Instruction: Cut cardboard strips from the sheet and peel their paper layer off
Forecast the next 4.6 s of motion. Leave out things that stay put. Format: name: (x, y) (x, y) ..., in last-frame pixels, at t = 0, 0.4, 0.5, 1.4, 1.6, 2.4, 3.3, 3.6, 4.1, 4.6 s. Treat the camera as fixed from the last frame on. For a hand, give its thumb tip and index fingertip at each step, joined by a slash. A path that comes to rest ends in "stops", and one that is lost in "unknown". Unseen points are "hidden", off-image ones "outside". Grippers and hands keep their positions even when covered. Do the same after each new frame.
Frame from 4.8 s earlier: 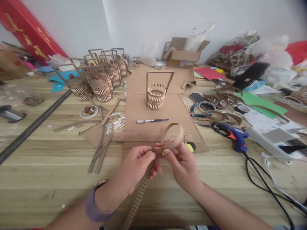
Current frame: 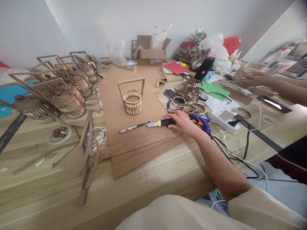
wide flat cardboard template strip: (141, 142) (143, 141) (143, 141) (154, 148) (154, 149) (152, 151) (150, 151) (148, 151) (150, 151) (151, 150)
right hand: (169, 125)/(165, 118) (170, 138)/(165, 132) (171, 136)/(164, 131) (184, 137)/(181, 137) (183, 138)/(180, 137) (183, 140)/(176, 133) (179, 142)/(175, 138) (180, 141)/(173, 137) (183, 140)/(173, 136) (183, 140)/(174, 136)

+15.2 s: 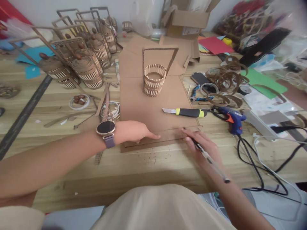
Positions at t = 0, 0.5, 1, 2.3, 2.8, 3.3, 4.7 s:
wide flat cardboard template strip: (163, 135) (162, 135) (161, 135) (158, 136) (159, 136) (159, 137) (154, 137)
black and clear pen: (207, 157) (161, 153) (174, 152) (149, 159) (145, 157) (193, 153) (164, 148)
right hand: (185, 138)/(179, 133) (144, 150)/(142, 150) (157, 146)/(156, 148) (134, 155)/(133, 153) (131, 153)/(130, 153) (177, 139)/(174, 137) (155, 140)/(153, 141)

